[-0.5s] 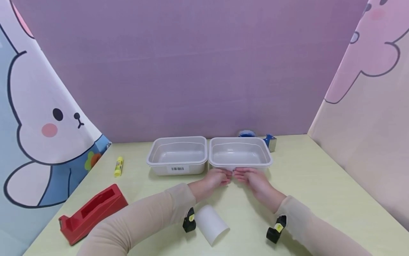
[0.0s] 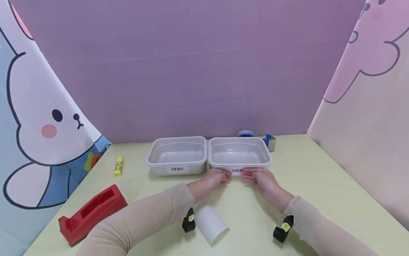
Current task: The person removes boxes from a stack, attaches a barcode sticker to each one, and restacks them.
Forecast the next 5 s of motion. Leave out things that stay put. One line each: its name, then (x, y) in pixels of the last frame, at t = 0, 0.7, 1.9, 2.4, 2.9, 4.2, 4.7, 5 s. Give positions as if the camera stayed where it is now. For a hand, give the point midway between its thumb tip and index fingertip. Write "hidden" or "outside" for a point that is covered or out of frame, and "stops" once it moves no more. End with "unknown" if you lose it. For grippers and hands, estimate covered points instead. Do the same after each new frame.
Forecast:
white plastic box with barcode sticker: (240, 155) (240, 155) (240, 155) (240, 155) (240, 155) (240, 156) (241, 150) (237, 142)
left hand: (228, 178) (228, 178) (209, 179) (187, 165) (155, 148) (147, 158) stops
right hand: (246, 173) (248, 175) (252, 176) (258, 157) (267, 142) (266, 155) (267, 149) (263, 142)

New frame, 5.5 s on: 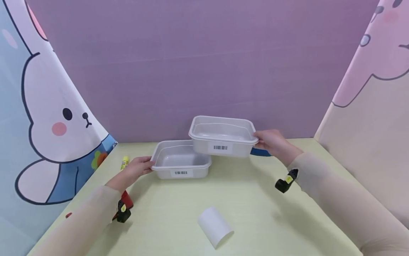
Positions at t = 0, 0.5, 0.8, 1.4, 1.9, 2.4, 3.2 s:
white plastic box with barcode sticker: (223, 136) (203, 136) (192, 138) (180, 144) (181, 149) stops
right hand: (253, 134) (234, 133) (221, 135) (209, 140) (207, 144) (207, 149) (210, 149)

